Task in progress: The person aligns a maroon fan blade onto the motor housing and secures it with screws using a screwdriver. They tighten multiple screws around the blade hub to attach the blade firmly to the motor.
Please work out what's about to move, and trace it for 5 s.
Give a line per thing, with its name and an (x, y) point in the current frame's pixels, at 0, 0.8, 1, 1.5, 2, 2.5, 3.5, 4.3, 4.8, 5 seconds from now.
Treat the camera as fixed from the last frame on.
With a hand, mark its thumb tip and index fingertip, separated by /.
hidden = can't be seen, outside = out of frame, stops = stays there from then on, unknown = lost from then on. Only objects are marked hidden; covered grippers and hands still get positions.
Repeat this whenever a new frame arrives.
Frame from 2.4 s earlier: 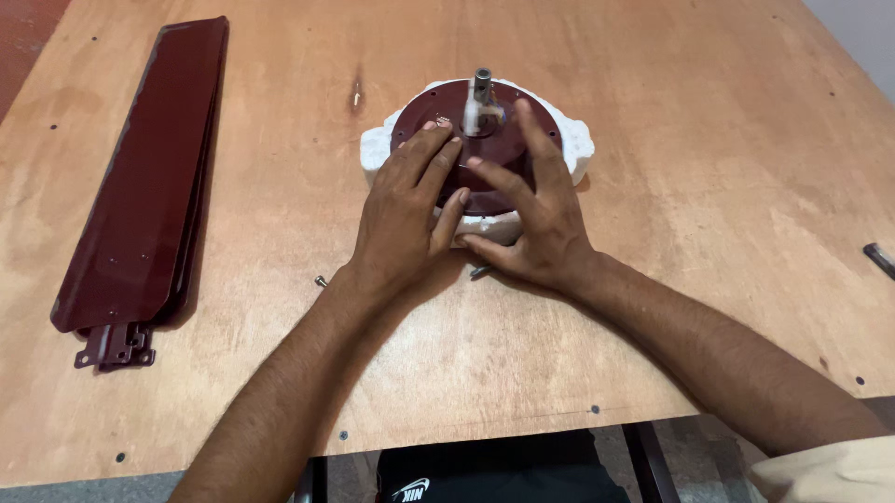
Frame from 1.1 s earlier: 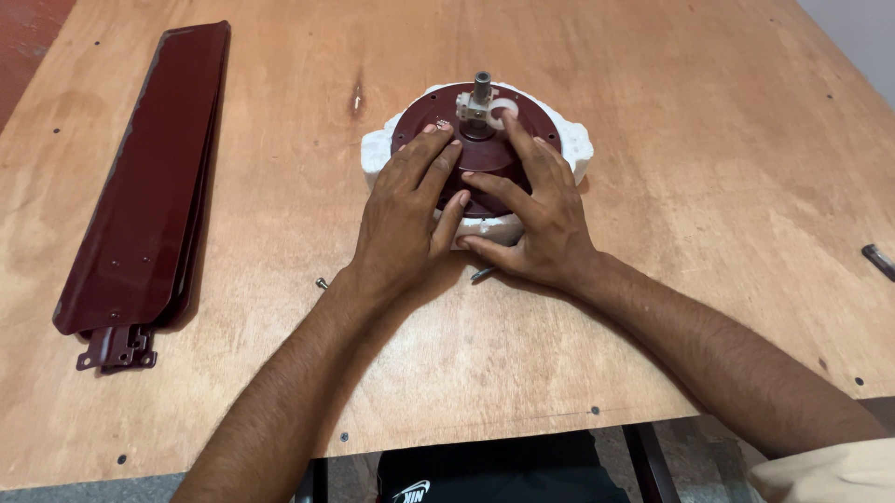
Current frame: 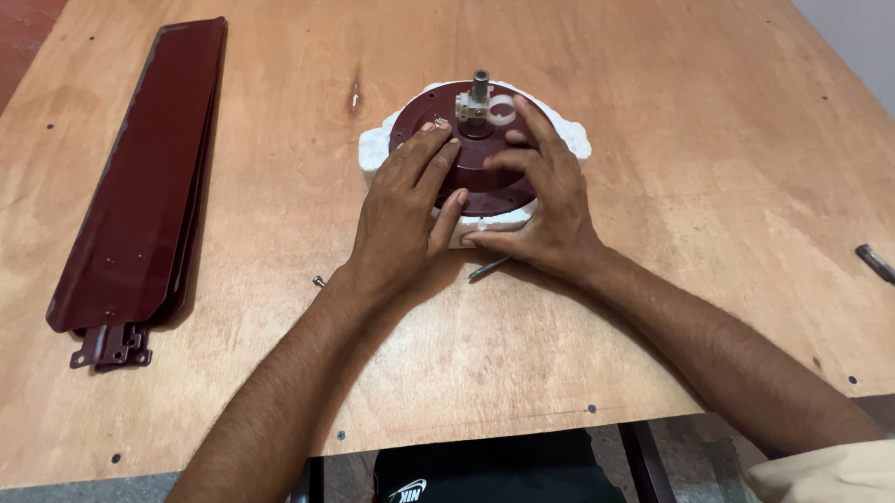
left hand: (462, 195)/(454, 140) (457, 193)/(455, 141) (454, 192)/(455, 140) (452, 192)/(453, 139) (455, 194)/(453, 141) (454, 195)/(452, 142) (454, 194)/(452, 141) (447, 202)/(441, 144) (237, 169)/(184, 129) (188, 212)/(107, 208)
right hand: (463, 236)/(491, 162) (463, 242)/(476, 164) (465, 239)/(479, 158) (464, 248)/(465, 188) (461, 244)/(465, 181) (463, 243)/(466, 177) (462, 251)/(478, 135) (460, 254)/(440, 201) (505, 208)/(526, 204) (521, 198)/(544, 191)

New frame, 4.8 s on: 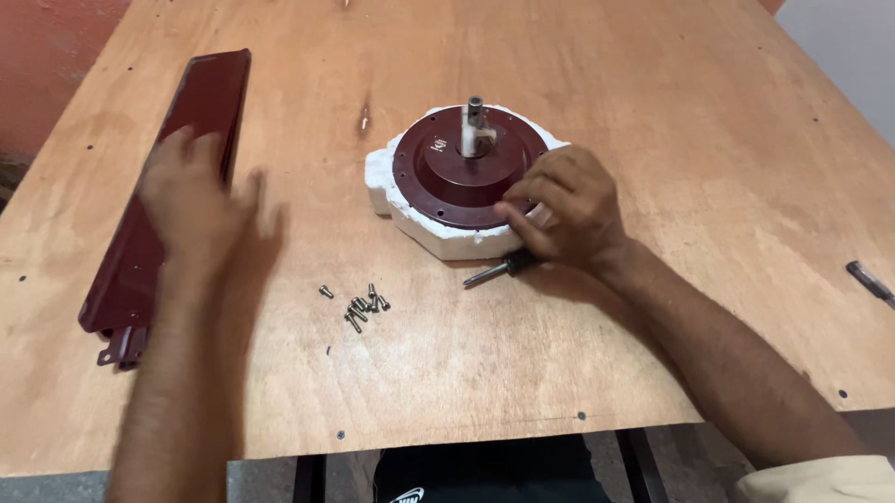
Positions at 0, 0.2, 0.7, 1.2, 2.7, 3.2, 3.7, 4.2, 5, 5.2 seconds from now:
maroon fan blade: (186, 140) (171, 190) (172, 203) (150, 198) (200, 181) (194, 186) (208, 183) (205, 181) (200, 190) (198, 189)
left hand: (257, 174)/(212, 138) (214, 214)/(144, 210) (191, 223)/(96, 201) (113, 165)/(119, 162) (351, 205)/(318, 110) (369, 209)/(341, 125) (359, 213)/(347, 122) (361, 202)/(343, 125) (385, 214)/(359, 129) (384, 217)/(356, 131)
right hand: (494, 205)/(513, 201) (511, 196)/(532, 190) (536, 272)/(540, 233) stops

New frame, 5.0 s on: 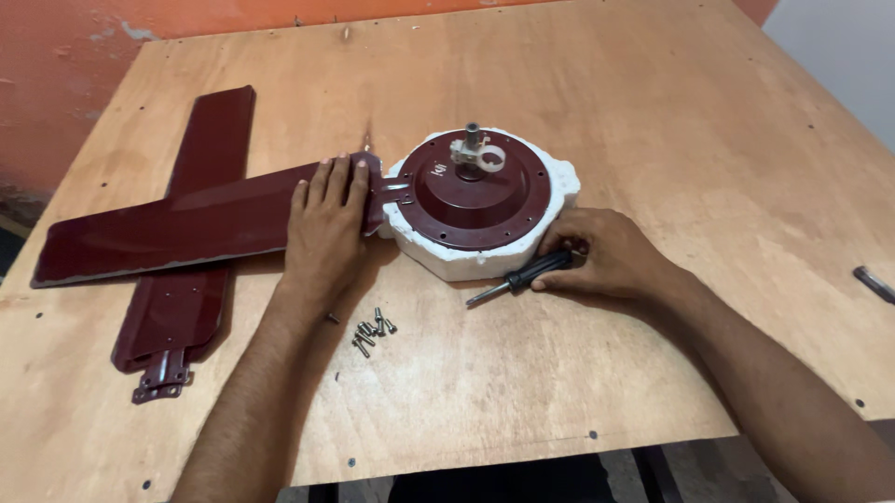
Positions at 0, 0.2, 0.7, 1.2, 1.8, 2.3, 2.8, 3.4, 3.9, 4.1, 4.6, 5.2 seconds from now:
left hand: (390, 240)/(361, 159) (389, 243)/(359, 160) (384, 237)/(357, 163) (381, 232)/(357, 161) (387, 237)/(359, 161) (389, 240)/(359, 163) (367, 229)/(361, 157) (361, 327)/(387, 314) (381, 306)/(387, 295) (375, 217)/(377, 202) (393, 188)/(393, 179) (396, 191)/(397, 184)

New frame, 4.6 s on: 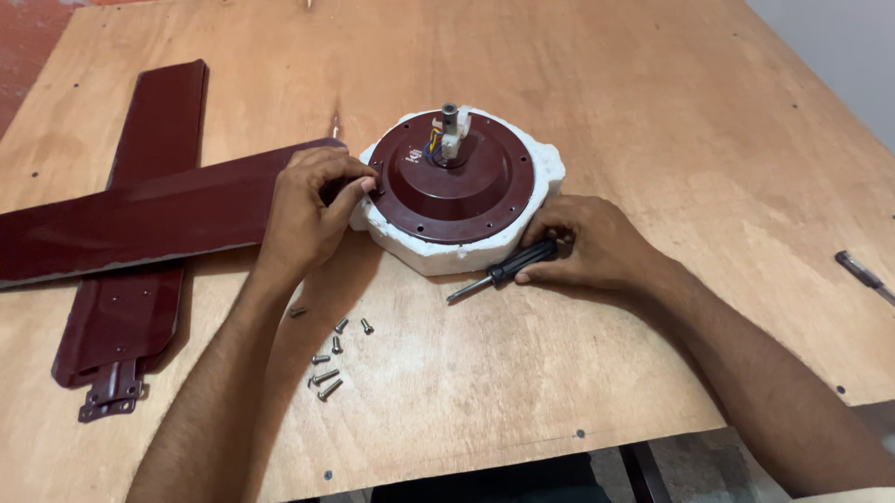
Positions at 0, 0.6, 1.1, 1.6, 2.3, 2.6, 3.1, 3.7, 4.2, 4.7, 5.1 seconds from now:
maroon fan blade: (161, 218) (160, 215) (156, 218) (140, 224) (134, 221) (136, 223) (131, 222) (138, 226) stops
black-handled screwdriver: (503, 271) (503, 270) (505, 269) (494, 174) (408, 118) (405, 120) (396, 124) (380, 108) (390, 111) (370, 110) (376, 117)
left hand: (369, 179)/(369, 170) (373, 183)/(374, 175) (373, 187)/(380, 177) (381, 195)/(382, 183) stops
right hand: (523, 281)/(530, 247) (523, 280)/(533, 247) (525, 282)/(530, 250) (494, 179)/(503, 116) (411, 94)/(430, 47) (406, 98)/(425, 52) (387, 109)/(406, 51) (363, 124)/(365, 81) (352, 149)/(379, 92) (357, 126)/(334, 37) (349, 119)/(350, 55)

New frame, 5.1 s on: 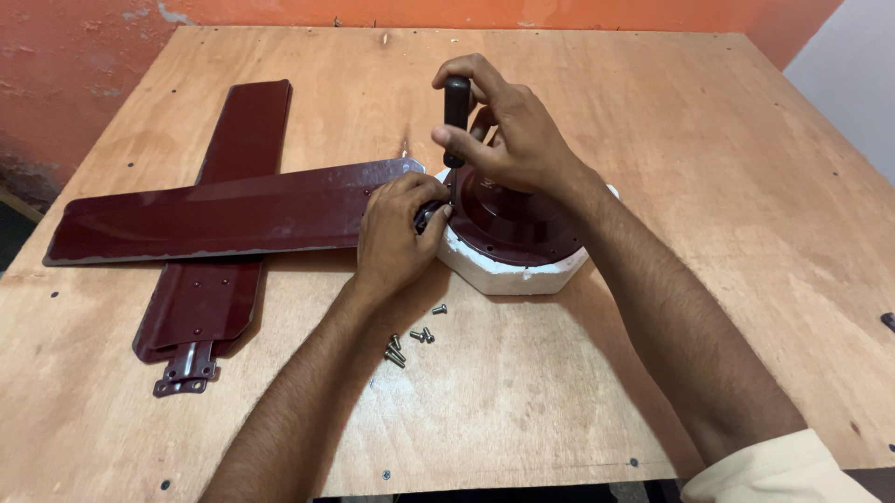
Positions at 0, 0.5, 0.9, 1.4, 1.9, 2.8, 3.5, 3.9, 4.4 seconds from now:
right hand: (433, 137)/(442, 82) (438, 141)/(443, 68) (434, 137)/(439, 68) (461, 136)/(435, 72) (439, 146)/(450, 52) (456, 131)/(433, 67) (452, 123)/(445, 56) (448, 134)/(432, 61) (437, 145)/(437, 69)

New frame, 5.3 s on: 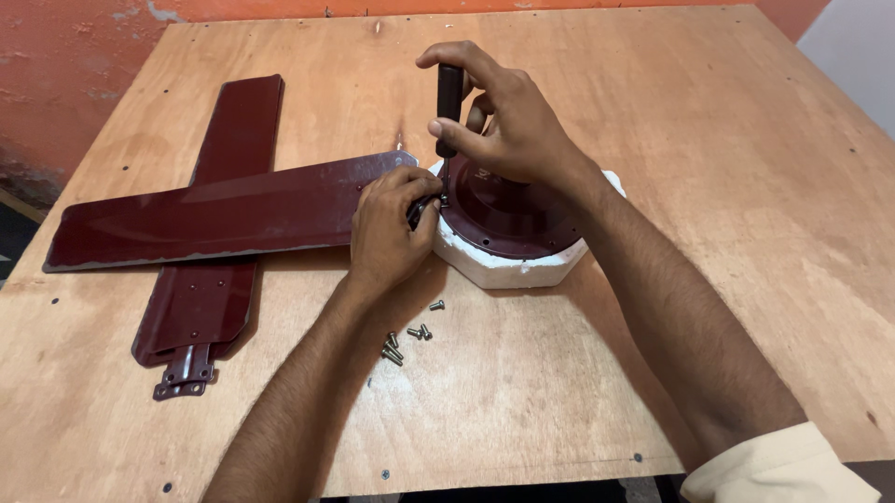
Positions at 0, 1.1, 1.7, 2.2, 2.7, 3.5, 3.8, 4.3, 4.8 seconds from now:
right hand: (438, 132)/(431, 60) (430, 122)/(424, 49) (431, 115)/(431, 52) (431, 117)/(445, 58) (423, 118)/(439, 63) (430, 123)/(438, 58) (430, 125)/(432, 54) (441, 118)/(434, 50) (445, 118)/(439, 45)

